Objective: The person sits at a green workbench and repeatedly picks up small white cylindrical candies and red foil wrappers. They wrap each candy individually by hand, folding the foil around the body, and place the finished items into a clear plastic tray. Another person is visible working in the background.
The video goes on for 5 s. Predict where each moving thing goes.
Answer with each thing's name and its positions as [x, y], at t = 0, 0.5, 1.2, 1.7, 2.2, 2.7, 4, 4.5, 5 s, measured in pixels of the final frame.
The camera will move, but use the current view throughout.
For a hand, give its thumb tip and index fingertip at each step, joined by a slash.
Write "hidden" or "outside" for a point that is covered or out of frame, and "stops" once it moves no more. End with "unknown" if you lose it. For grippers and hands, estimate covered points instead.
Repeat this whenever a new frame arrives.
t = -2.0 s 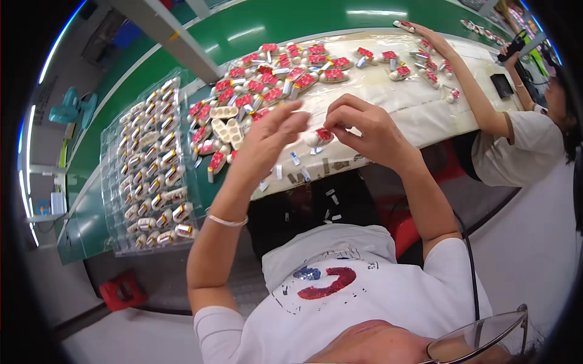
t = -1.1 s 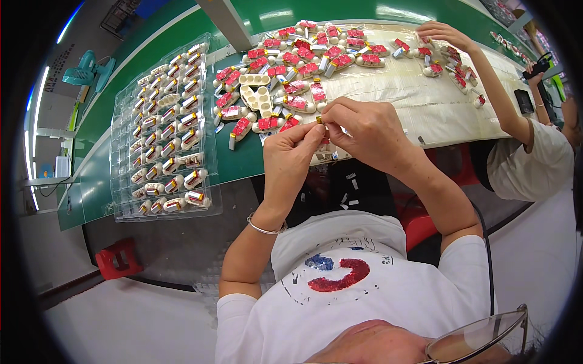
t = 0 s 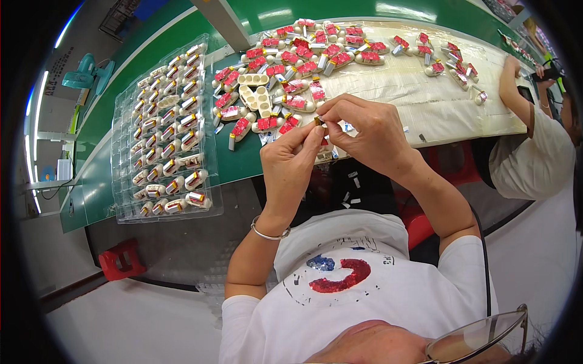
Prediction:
white capsule-shaped piece with red label and silver tab: [322, 141] [309, 145] [316, 152] [301, 132] [298, 134] [299, 138] [291, 141] [292, 142] [276, 140]
small white backing paper: [347, 127] [351, 103] hidden hidden hidden hidden hidden hidden hidden
left hand: [319, 132]/[319, 124] [301, 127]/[312, 123] [304, 136]/[309, 115] [304, 144]/[297, 117] [302, 144]/[293, 118] [305, 149]/[296, 121] [280, 145]/[277, 132] [302, 151]/[290, 135] [277, 151]/[269, 131]
right hand: [333, 122]/[335, 120] [361, 99]/[359, 101] [324, 122]/[320, 108] [323, 126]/[317, 109] [319, 138]/[309, 122] [324, 143]/[310, 128] [309, 152]/[299, 128] [313, 146]/[305, 127] [296, 141]/[285, 123]

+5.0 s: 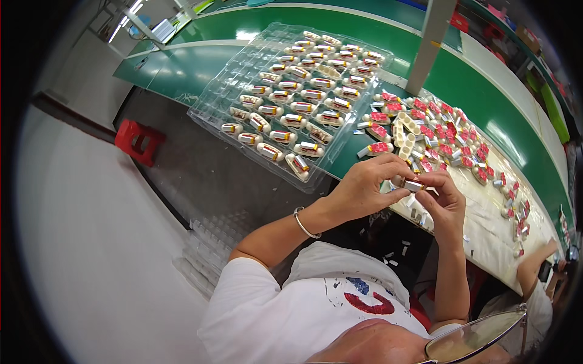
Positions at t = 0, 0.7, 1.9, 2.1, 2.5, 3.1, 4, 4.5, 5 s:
white capsule-shaped piece with red label and silver tab: [409, 184] [221, 102] hidden hidden hidden hidden [246, 111] stops
white capsule-shaped piece with red label and silver tab: hidden hidden [518, 199] [498, 160] [498, 160] [497, 195] [435, 207] [409, 206] [412, 207]
white capsule-shaped piece with red label and silver tab: hidden hidden [518, 233] [501, 222] [469, 211] stops
white capsule-shaped piece with red label and silver tab: [502, 180] [502, 180] [502, 180] [491, 174] hidden hidden hidden hidden hidden
white capsule-shaped piece with red label and silver tab: [508, 213] [508, 213] [508, 213] [488, 201] hidden hidden hidden hidden hidden
white capsule-shaped piece with red label and silver tab: [510, 196] [510, 196] [510, 196] [497, 184] hidden hidden hidden hidden hidden
left hand: [405, 192]/[413, 175] [216, 108]/[217, 102] [384, 163]/[399, 157] [438, 227]/[462, 213] [447, 217]/[466, 193] unknown
right hand: [418, 195]/[421, 178] [473, 184]/[470, 177] [515, 213]/[521, 201] [498, 195]/[506, 184] [488, 174]/[486, 165] [496, 198]/[502, 193] [453, 199]/[451, 194] [434, 203]/[435, 195] [434, 206]/[438, 202]

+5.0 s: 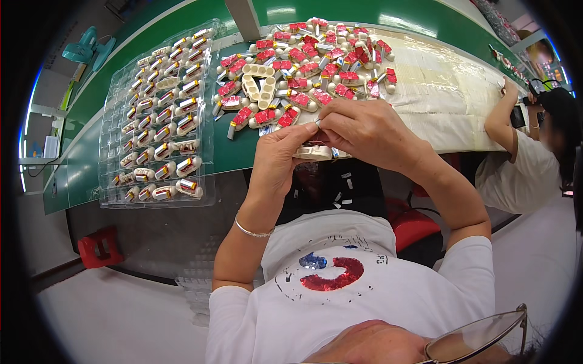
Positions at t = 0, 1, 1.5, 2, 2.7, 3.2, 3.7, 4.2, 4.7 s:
white capsule-shaped piece with red label and silver tab: [313, 147] [312, 154] [330, 152] [307, 136] [307, 142] [307, 140] [324, 138] [327, 131] [319, 125]
left hand: [309, 124]/[318, 127] [306, 129]/[321, 126] [319, 148]/[324, 128] [309, 149]/[299, 123] [307, 154]/[303, 131] [299, 148]/[291, 132] [297, 153]/[293, 131] [284, 143]/[286, 123] [285, 140]/[284, 120]
right hand: [331, 132]/[332, 126] [347, 139]/[339, 124] [338, 127]/[332, 110] [328, 142]/[325, 125] [328, 151]/[319, 136] [316, 155]/[307, 126] [321, 156]/[317, 129] [317, 149]/[332, 133] [318, 142]/[330, 131]

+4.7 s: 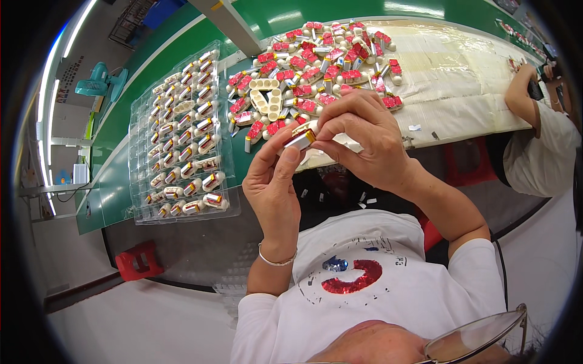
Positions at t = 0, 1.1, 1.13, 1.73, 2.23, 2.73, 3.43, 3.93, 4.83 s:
white capsule-shaped piece with red label and silver tab: [302, 136] [284, 148] [284, 148] [277, 147] [200, 206] [148, 215] [150, 213] stops
white capsule-shaped piece with red label and silver tab: [389, 103] [389, 103] [389, 103] [389, 103] [389, 103] [389, 103] [387, 102] [328, 147] [309, 156]
left hand: [289, 149]/[287, 130] [295, 154]/[285, 134] [296, 155]/[286, 134] [295, 149]/[288, 134] [245, 180]/[233, 167] [148, 220]/[144, 214] [156, 197]/[150, 184] [324, 137]/[327, 129] [313, 148]/[312, 139]
right hand: [321, 147]/[330, 136] [310, 154]/[308, 129] [310, 154]/[307, 128] [307, 140]/[301, 123] [291, 163]/[278, 136] [358, 62]/[351, 58] [392, 113]/[392, 97] [342, 153]/[338, 129] [328, 145]/[335, 140]

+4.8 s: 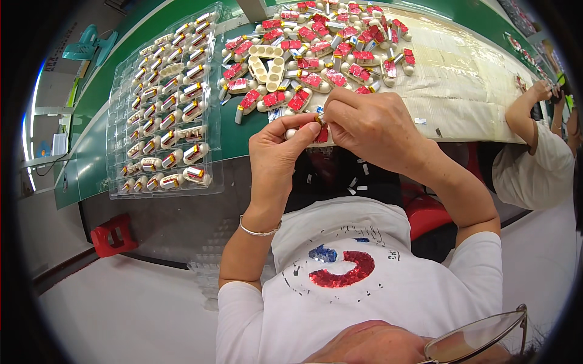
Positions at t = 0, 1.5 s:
white capsule-shaped piece with red label and silver tab: [311, 134] [323, 144]
right hand: [333, 125]/[342, 120] [347, 132]/[336, 110]

